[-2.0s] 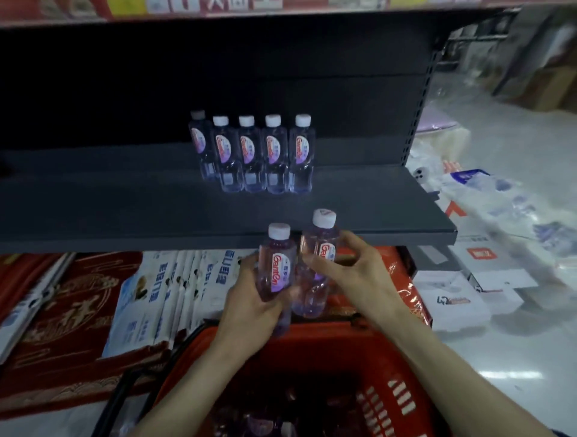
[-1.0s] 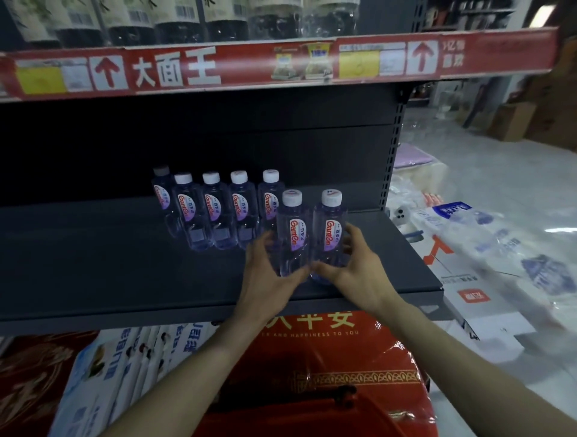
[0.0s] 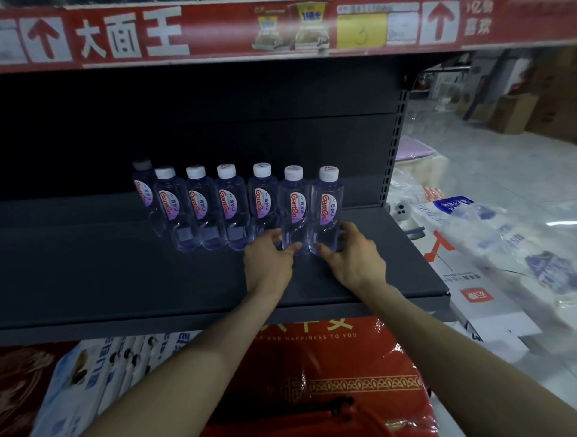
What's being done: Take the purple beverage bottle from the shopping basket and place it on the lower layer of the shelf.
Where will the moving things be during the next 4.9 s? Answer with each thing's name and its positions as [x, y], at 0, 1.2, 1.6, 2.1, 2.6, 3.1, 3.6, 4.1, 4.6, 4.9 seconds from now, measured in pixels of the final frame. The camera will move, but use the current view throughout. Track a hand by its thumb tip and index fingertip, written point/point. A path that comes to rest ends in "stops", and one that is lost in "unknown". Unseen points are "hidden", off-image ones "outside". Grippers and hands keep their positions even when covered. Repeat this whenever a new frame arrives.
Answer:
purple beverage bottle: [326, 209] [323, 197] stops
left hand: [301, 240]/[280, 228] [292, 259]/[281, 246] outside outside outside outside outside outside outside outside
right hand: [315, 241]/[335, 227] [317, 263]/[330, 257] [279, 421]/[282, 398] outside outside outside outside outside outside outside

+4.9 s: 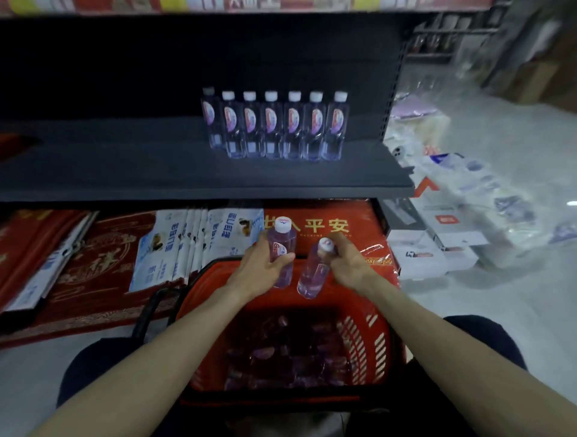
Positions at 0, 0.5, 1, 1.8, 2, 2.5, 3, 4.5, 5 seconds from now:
purple beverage bottle: [281, 252] [326, 164] [338, 139] [334, 144] [337, 144] [365, 138] [362, 131] [356, 128] [355, 131]
purple beverage bottle: [316, 268] [357, 158] [364, 143] [361, 145] [361, 146] [391, 140] [385, 133] [378, 129] [377, 132]
left hand: [293, 254]/[281, 236] [341, 165]/[327, 147] [352, 137]/[333, 120] [342, 168]/[329, 158] [343, 170]/[336, 160] [371, 163]/[356, 154] [367, 155]/[353, 151] [351, 154]/[348, 160] [353, 154]/[347, 159]
right hand: [317, 253]/[320, 247] [364, 125]/[359, 119] [370, 109]/[364, 107] [352, 166]/[368, 154] [356, 170]/[368, 161] [383, 164]/[396, 156] [378, 157]/[391, 148] [378, 153]/[383, 158] [377, 159]/[382, 163]

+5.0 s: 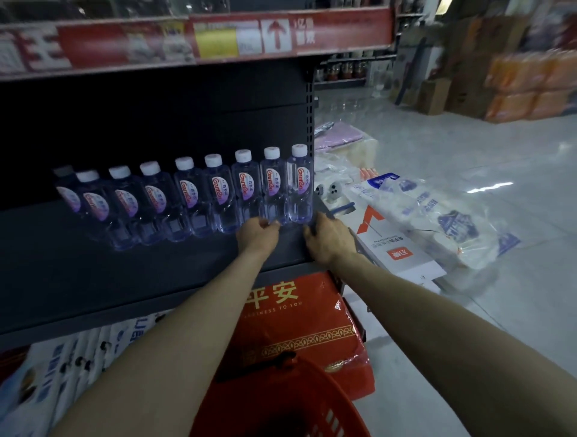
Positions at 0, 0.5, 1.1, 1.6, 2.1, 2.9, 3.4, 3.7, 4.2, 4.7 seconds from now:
purple beverage bottle: hidden hidden hidden hidden outside outside outside outside [80, 421] [27, 291]
purple beverage bottle: hidden hidden hidden hidden outside outside outside outside [148, 408] [97, 288]
left hand: [276, 221]/[272, 225] [226, 355]/[231, 339] outside outside outside outside outside/[168, 430] [116, 410]/[133, 408] [82, 382]/[104, 386] [33, 268]/[44, 256]
right hand: [306, 225]/[313, 226] [240, 357]/[243, 350] outside outside outside outside outside [244, 423]/[213, 419] [163, 393]/[147, 393] [78, 311]/[120, 267]

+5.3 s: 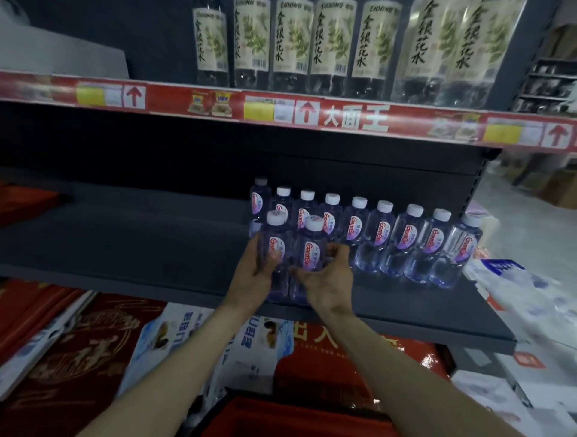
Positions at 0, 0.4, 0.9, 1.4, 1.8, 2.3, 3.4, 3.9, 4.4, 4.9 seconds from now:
purple beverage bottle: [274, 255] [277, 253] [276, 244] [276, 235] stops
purple beverage bottle: [309, 259] [308, 258] [304, 247] [302, 238] stops
left hand: [279, 249]/[274, 230] [290, 269]/[283, 244] [278, 275]/[268, 252] [276, 259]/[262, 239] [283, 268]/[274, 258] [324, 369]/[319, 351] outside outside outside outside
right hand: [292, 267]/[321, 250] [297, 281]/[316, 258] [292, 270]/[315, 256] [291, 264]/[313, 252] [299, 264]/[308, 262] [334, 362]/[327, 364] outside unknown

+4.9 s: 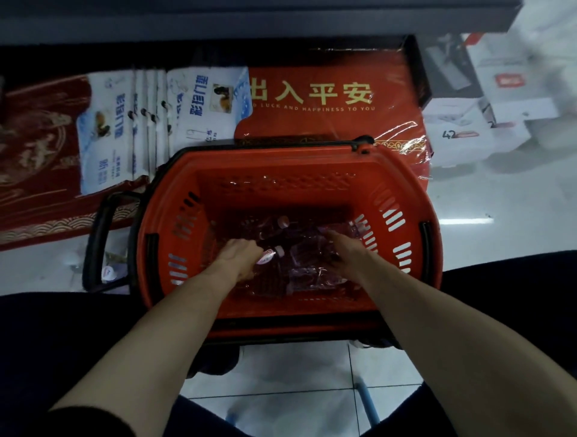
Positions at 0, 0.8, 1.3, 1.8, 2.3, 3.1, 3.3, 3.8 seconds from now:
purple beverage bottle: [257, 262] [251, 268] [271, 188] outside outside outside outside outside
purple beverage bottle: [317, 247] [316, 261] [317, 188] outside outside outside outside outside
left hand: [257, 266]/[250, 259] [249, 281]/[246, 265] [278, 224]/[271, 186] [314, 71]/outside outside outside outside outside
right hand: [322, 233]/[321, 239] [304, 258]/[310, 258] [300, 166]/[307, 173] outside outside outside outside outside

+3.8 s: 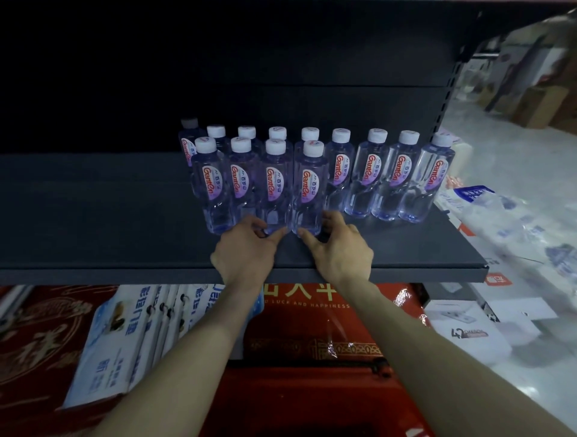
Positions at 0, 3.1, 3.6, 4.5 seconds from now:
purple beverage bottle: hidden outside outside [348, 243]
purple beverage bottle: hidden outside outside [417, 258]
left hand: [288, 221]/[263, 224] outside outside/[307, 418] [391, 255]/[345, 215]
right hand: [299, 227]/[321, 215] outside outside [413, 254]/[437, 225]

